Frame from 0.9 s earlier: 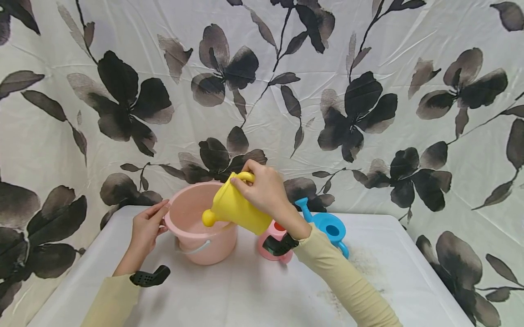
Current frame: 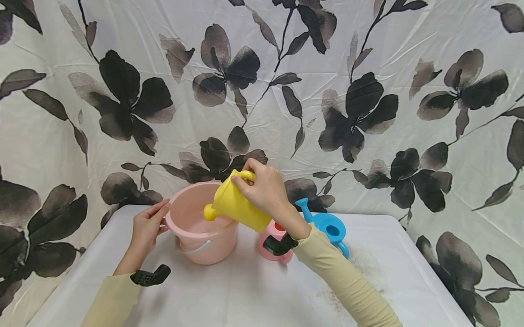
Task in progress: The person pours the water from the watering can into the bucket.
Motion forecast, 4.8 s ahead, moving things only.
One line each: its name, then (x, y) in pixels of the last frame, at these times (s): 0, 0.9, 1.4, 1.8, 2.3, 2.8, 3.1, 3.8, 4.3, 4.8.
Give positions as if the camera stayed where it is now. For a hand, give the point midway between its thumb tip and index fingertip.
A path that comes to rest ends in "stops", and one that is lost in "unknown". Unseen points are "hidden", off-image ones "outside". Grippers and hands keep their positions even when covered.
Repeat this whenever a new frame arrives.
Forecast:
yellow watering can: (242, 203) (246, 205) (252, 206) (258, 209) (278, 214) (319, 228) (344, 237) (389, 265) (391, 253) (375, 242)
right hand: (233, 178) (248, 185) (256, 191) (266, 193) (292, 204) (337, 224) (362, 236) (412, 267) (408, 255) (388, 241)

